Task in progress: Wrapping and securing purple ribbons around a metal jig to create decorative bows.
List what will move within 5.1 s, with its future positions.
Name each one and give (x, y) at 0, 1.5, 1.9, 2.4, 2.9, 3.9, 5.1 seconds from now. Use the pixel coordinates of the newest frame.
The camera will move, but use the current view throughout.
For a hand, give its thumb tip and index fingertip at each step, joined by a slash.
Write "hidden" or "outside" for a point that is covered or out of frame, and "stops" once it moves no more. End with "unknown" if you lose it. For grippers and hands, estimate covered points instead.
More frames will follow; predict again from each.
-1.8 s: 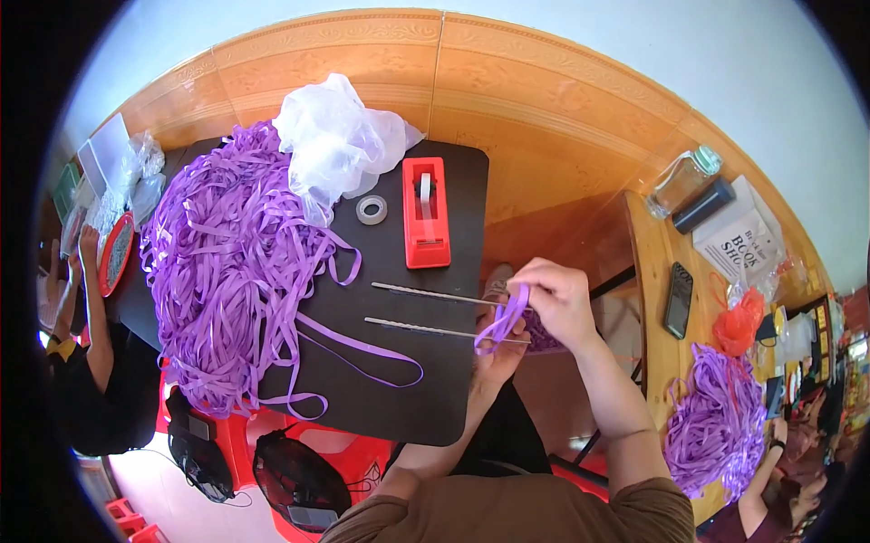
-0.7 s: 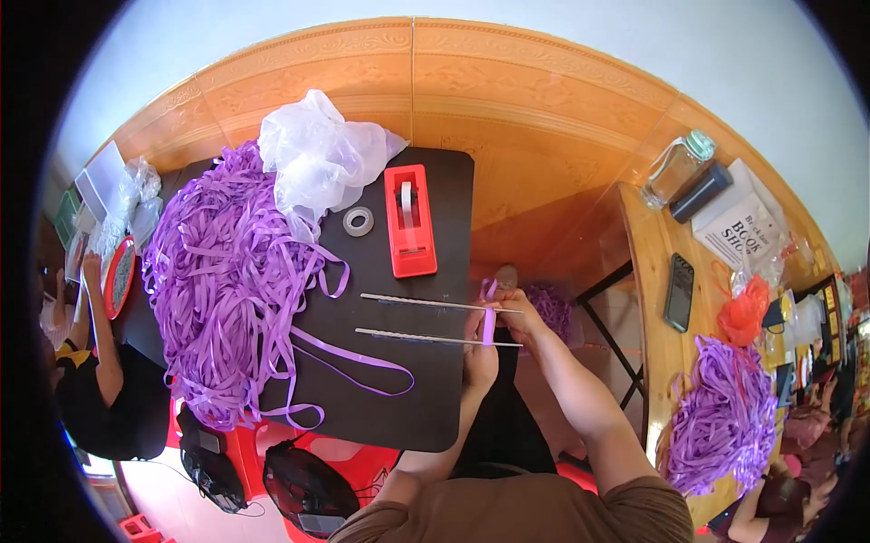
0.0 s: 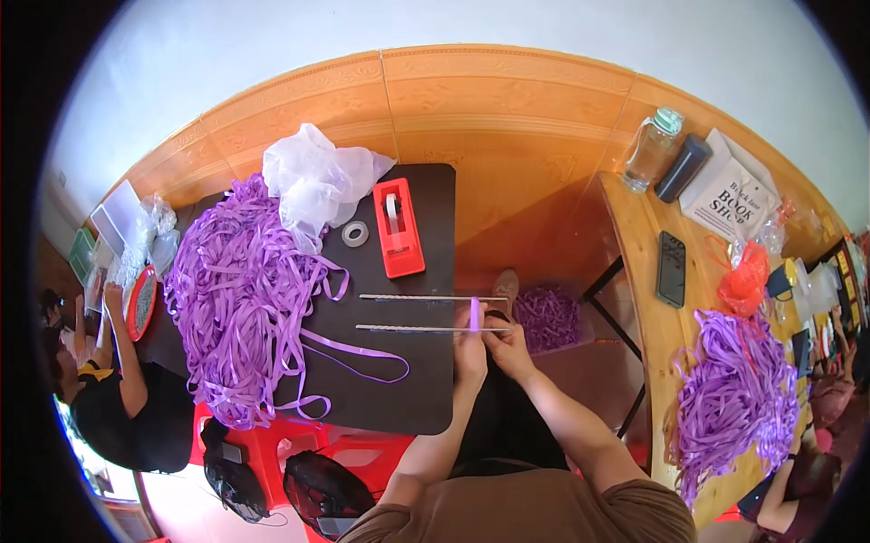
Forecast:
purple ribbon: (474, 315) (476, 347) (477, 349) (477, 348) (478, 343) (477, 312) (474, 312)
left hand: (479, 314)/(482, 307) (482, 386)/(489, 384) (482, 389)/(487, 394) (479, 395)/(487, 400) (478, 407)/(488, 413) (478, 317)/(471, 302) (475, 335)/(481, 324)
right hand: (478, 337)/(474, 329) (491, 401)/(487, 408) (485, 405)/(485, 410) (510, 383)/(502, 365) (483, 384)/(476, 378) (470, 291)/(475, 295) (512, 344)/(508, 349)

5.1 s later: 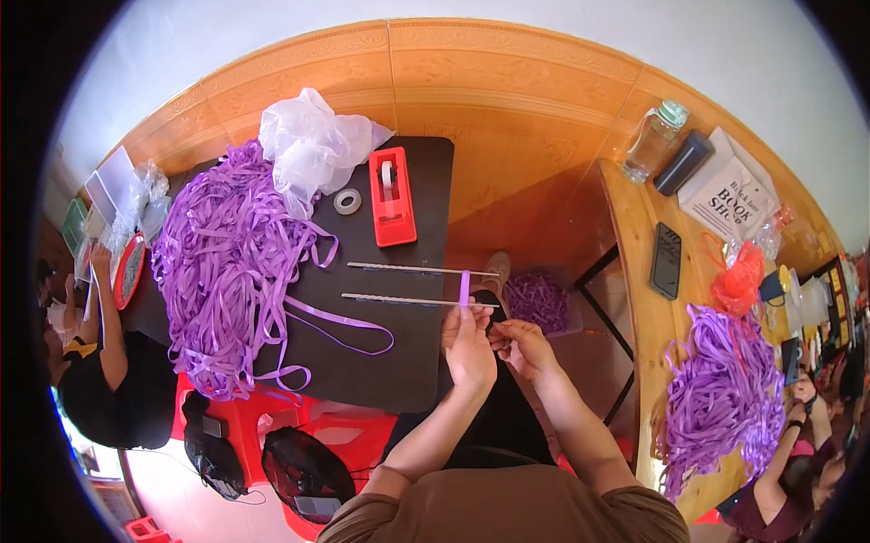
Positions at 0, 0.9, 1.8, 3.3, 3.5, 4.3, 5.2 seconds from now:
purple ribbon: (465, 289) (463, 292) (462, 293) (469, 300) (466, 308) hidden (467, 296)
left hand: (464, 312)/(471, 302) (433, 310)/(470, 300) (439, 308)/(465, 314) (432, 295)/(483, 304) (431, 296)/(484, 303) (434, 300)/(474, 295) (426, 302)/(479, 307)
right hand: (501, 325)/(497, 330) (466, 320)/(462, 322) (464, 316)/(458, 329) (394, 194)/(397, 201) (395, 211)/(398, 218) (403, 235)/(407, 240) (475, 293)/(484, 291)

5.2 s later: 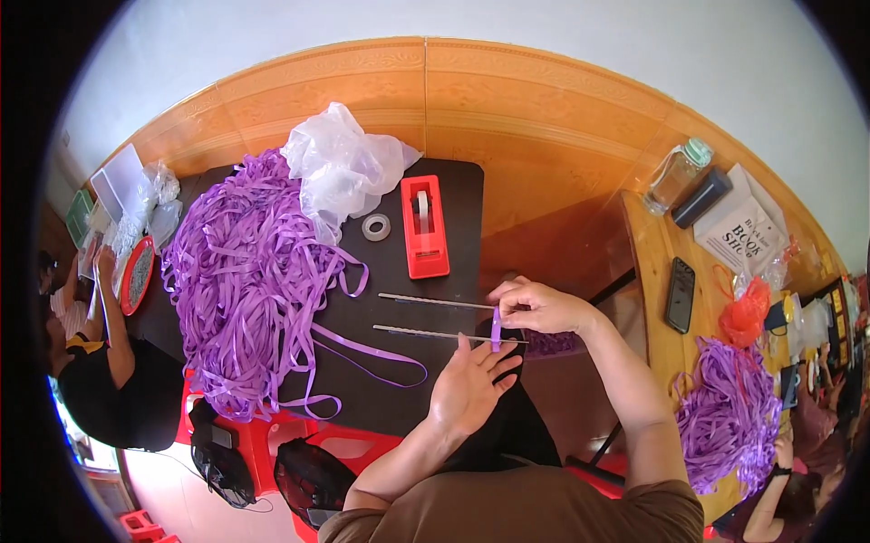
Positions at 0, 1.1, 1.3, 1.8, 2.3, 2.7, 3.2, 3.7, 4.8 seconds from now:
right hand: (503, 327)/(512, 324) (496, 323)/(510, 319) (488, 319)/(510, 318) (524, 316)/(516, 322) (507, 328)/(500, 327) (491, 325)/(484, 326) (499, 322)/(490, 307) (498, 325)/(497, 292) (501, 316)/(482, 285)

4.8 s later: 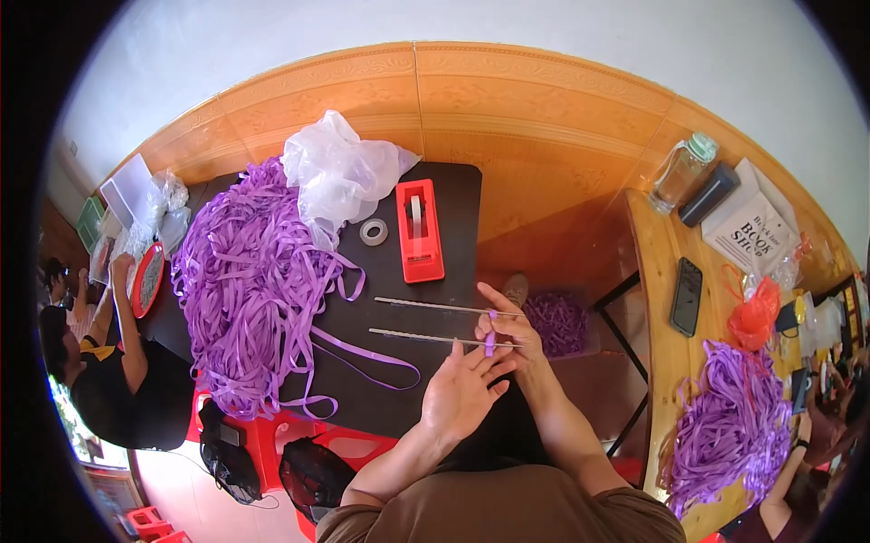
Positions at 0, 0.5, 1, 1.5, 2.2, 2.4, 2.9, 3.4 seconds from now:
purple ribbon: hidden hidden hidden hidden hidden (326, 289) (324, 306) (372, 366)
left hand: (451, 342)/(501, 344) (457, 347)/(500, 343) (483, 364)/(500, 347) (485, 421)/(495, 404) (431, 407)/(421, 401) (421, 416)/(410, 407) (407, 419)/(397, 417) (353, 367)/(342, 348)
right hand: (498, 319)/(481, 288) (502, 327)/(494, 295) (497, 321)/(499, 310) (591, 305)/(596, 290) (420, 353)/(405, 346) (343, 308)/(326, 301) (353, 297)/(331, 294) (412, 337)/(393, 335)

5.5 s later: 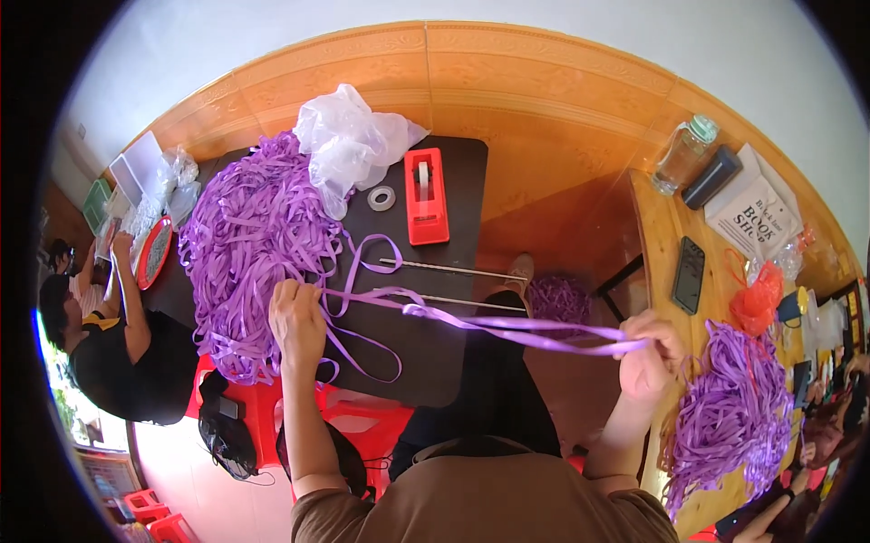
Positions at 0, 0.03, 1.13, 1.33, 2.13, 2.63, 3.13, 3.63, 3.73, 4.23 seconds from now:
purple ribbon: (523, 329) (521, 334) (396, 313) (401, 310) (558, 359) (523, 378) (534, 359) (523, 324) (520, 318) (503, 313)
left hand: (315, 293)/(312, 295) (315, 294)/(313, 294) (308, 281)/(313, 262) (449, 348)/(456, 335) (520, 377)/(531, 368) (523, 383)/(530, 368) (535, 377)/(541, 372) (525, 324)/(529, 318) (521, 320)/(525, 311) (495, 302)/(498, 296)
right hand: (642, 344)/(642, 333) (627, 347)/(628, 338) (517, 372)/(510, 359) (551, 348)/(557, 313) (618, 330)/(618, 310) (533, 372)/(537, 352) (543, 348)/(542, 337) (540, 278)/(536, 272) (534, 270)/(529, 265) (497, 268)/(492, 262)

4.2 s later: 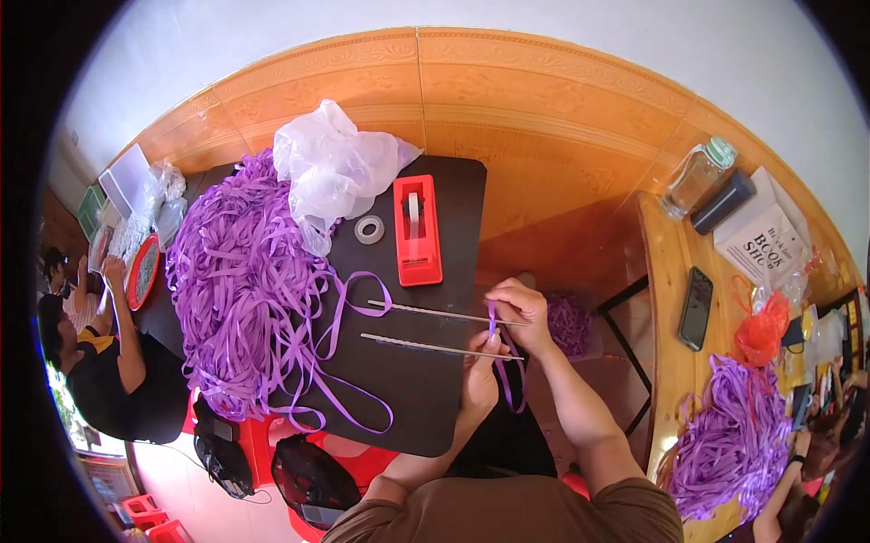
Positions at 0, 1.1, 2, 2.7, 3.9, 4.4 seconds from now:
purple ribbon: (500, 353) (498, 357) (485, 392) stops
left hand: (492, 342)/(496, 334) (492, 354)/(496, 347) (479, 445)/(483, 447) (471, 449)/(478, 448) (474, 443)/(472, 443) (475, 450)/(474, 448)
right hand: (494, 304)/(489, 299) (483, 325)/(484, 324) (485, 434)/(483, 434) (467, 474)/(467, 470) (519, 404)/(521, 398) (486, 400)/(480, 395)

